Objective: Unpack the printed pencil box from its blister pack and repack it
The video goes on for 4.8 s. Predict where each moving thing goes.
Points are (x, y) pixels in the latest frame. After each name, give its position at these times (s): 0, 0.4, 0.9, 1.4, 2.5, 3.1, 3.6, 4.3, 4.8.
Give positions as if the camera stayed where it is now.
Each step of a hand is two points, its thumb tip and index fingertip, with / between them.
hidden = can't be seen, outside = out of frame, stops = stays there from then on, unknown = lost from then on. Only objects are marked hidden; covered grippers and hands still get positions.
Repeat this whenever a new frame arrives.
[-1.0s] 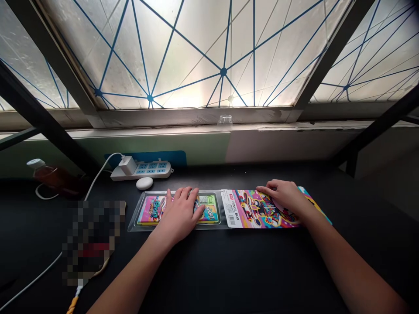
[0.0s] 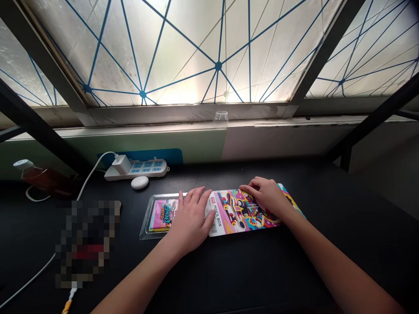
colorful printed backing card: (252, 210) (272, 205) (276, 204) (263, 206) (246, 210) (213, 217) (201, 228) (208, 233) (205, 196)
clear plastic blister tray: (191, 214) (183, 210) (183, 209) (185, 209) (198, 213) (199, 213) (200, 212) (206, 214) (200, 206)
green cartoon-printed pencil box: (187, 214) (183, 210) (181, 208) (183, 208) (187, 213) (194, 212) (200, 211) (206, 213) (200, 205)
left hand: (213, 209)/(212, 192) (210, 213)/(205, 192) (208, 215)/(204, 192) (210, 208)/(206, 188) (146, 214)/(140, 202) (154, 230)/(150, 210) (149, 235)/(156, 239) (164, 221)/(167, 205) (145, 223)/(145, 212)
right hand: (241, 184)/(250, 193) (254, 182)/(265, 189) (258, 180)/(268, 188) (249, 183)/(261, 192) (270, 183)/(268, 189) (249, 195)/(250, 178) unknown

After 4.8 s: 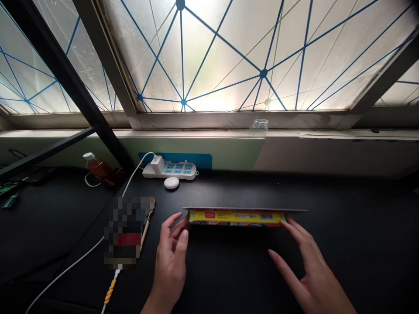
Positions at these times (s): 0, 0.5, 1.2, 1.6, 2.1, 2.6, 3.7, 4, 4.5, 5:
colorful printed backing card: (242, 209) (243, 234) (282, 234) (273, 229) (299, 241) (303, 237) (271, 259) (246, 259) (238, 236) (238, 236)
clear plastic blister tray: (237, 219) (227, 224) (214, 232) (208, 227) (220, 225) (217, 219) (227, 210) (228, 211) (224, 210) (225, 209)
green cartoon-printed pencil box: (237, 218) (224, 223) (209, 229) (204, 223) (216, 224) (214, 218) (222, 210) stops
left hand: (183, 226)/(180, 213) (187, 226)/(178, 213) (181, 225)/(183, 220) (221, 242)/(215, 214) (222, 227)/(211, 205) (227, 213)/(222, 197) (227, 215)/(233, 198) (232, 215)/(232, 202) (211, 198)/(213, 194) (221, 208)/(217, 198)
right hand: (278, 252)/(280, 222) (306, 267)/(308, 259) (264, 264)/(257, 236) (246, 257)/(242, 229) (288, 248)/(265, 232) (269, 236)/(237, 225) (203, 287)/(191, 279) (196, 298)/(194, 278) (231, 217)/(234, 226) (235, 212)/(241, 198)

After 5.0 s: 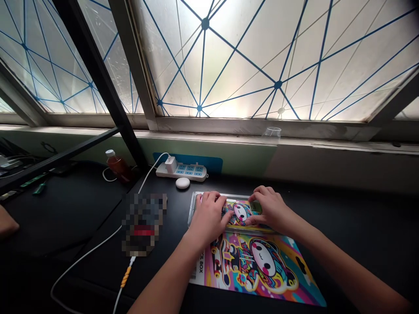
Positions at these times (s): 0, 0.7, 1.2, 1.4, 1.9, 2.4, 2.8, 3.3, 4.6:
green cartoon-printed pencil box: (232, 212) (252, 263) (255, 271) (254, 269) (265, 267) (265, 264) (273, 271) (270, 267) (262, 261)
left hand: (231, 210)/(227, 201) (221, 272)/(226, 262) (216, 275)/(227, 260) (212, 278)/(221, 247) (212, 276)/(208, 223) (232, 280)/(221, 240) (230, 293)/(219, 233) (219, 278)/(214, 226) (213, 268)/(206, 222)
right hand: (244, 216)/(250, 203) (302, 293)/(286, 274) (287, 313)/(285, 291) (289, 304)/(280, 263) (302, 251)/(291, 244) (311, 293)/(303, 255) (315, 262)/(307, 247) (257, 252)/(251, 238) (304, 292)/(313, 259)

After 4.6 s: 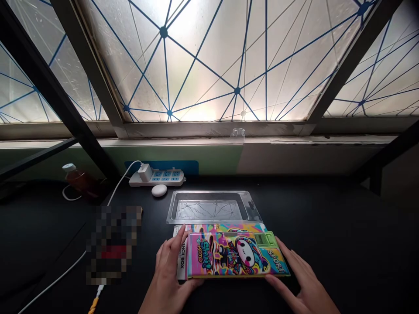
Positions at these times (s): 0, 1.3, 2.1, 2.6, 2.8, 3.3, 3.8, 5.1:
colorful printed backing card: (221, 230) (228, 259) (278, 252) (290, 224) (295, 222) (296, 220) (258, 225) (236, 233)
clear plastic blister tray: (213, 208) (217, 211) (202, 216) (203, 220) (205, 221) (212, 221) (219, 221) (229, 213)
green cartoon-printed pencil box: (236, 254) (212, 209) (199, 215) (201, 221) (202, 221) (204, 220) (206, 220) (228, 213)
left hand: (192, 272)/(182, 227) (207, 214)/(205, 197) (202, 220)/(201, 202) (203, 225)/(204, 205) unknown
right hand: (272, 273)/(276, 241) (219, 279)/(211, 238) (255, 220)/(265, 225) (264, 204)/(277, 214) (269, 201)/(281, 213) (273, 197)/(280, 205) (245, 200)/(251, 211) (272, 223)/(274, 209)

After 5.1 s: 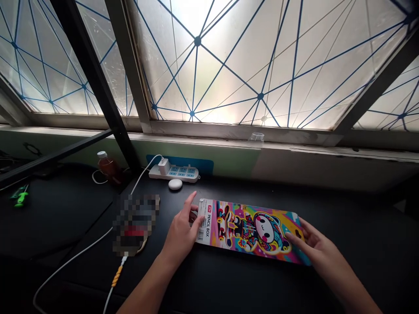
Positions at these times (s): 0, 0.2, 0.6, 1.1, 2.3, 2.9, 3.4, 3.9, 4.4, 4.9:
colorful printed backing card: (251, 230) (256, 226) (246, 242) (241, 241) (242, 220) (281, 225) (277, 225) (263, 217) (272, 223) (296, 228)
clear plastic blister tray: (248, 211) (248, 210) (246, 222) (246, 219) hidden (231, 219) (227, 220) (218, 217) (221, 215) (231, 217)
green cartoon-printed pencil box: (242, 212) (246, 211) (243, 223) (239, 222) hidden (220, 222) (213, 219) (204, 219) (210, 221) (221, 220)
left hand: (201, 214)/(196, 193) (200, 211)/(200, 209) (198, 227)/(206, 227) (210, 223)/(207, 208) (198, 213)/(193, 211) (196, 219)/(198, 213) (191, 212)/(195, 206) (217, 210)/(219, 201) stops
right hand: (287, 229)/(289, 216) (290, 232)/(298, 231) (287, 249)/(281, 237) (268, 231)/(268, 229) (271, 237)/(269, 225) (271, 244)/(264, 231) (241, 242)/(228, 221) (234, 232)/(222, 218) (254, 236)/(233, 223) (284, 240)/(261, 226)

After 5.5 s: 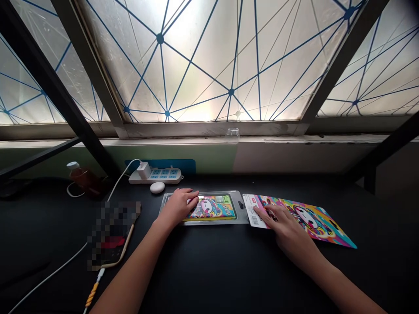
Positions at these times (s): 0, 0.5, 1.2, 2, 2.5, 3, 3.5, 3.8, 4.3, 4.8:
colorful printed backing card: (296, 219) (236, 261) (202, 220) stops
clear plastic blister tray: (204, 208) (199, 203) (186, 198) (191, 201) stops
green cartoon-printed pencil box: (202, 208) (201, 204) (199, 204) (202, 201) (206, 239) (212, 244) (222, 245) (222, 244) (224, 241) (218, 242)
left hand: (197, 197)/(200, 193) (195, 197)/(196, 196) (195, 204)/(197, 199) (187, 200)/(184, 187) (170, 249)/(175, 238) (178, 262)/(175, 226) (184, 265)/(176, 224) (186, 264)/(182, 232) (186, 268)/(179, 224) (187, 265)/(178, 223)
right hand: (282, 224)/(256, 206) (196, 284)/(185, 263) (205, 208)/(206, 209) (218, 205)/(223, 197) (241, 251)/(226, 241) (244, 257)/(238, 232) (255, 236)/(247, 224) (254, 259)/(251, 228) (253, 242)/(251, 240) (221, 243)/(219, 223)

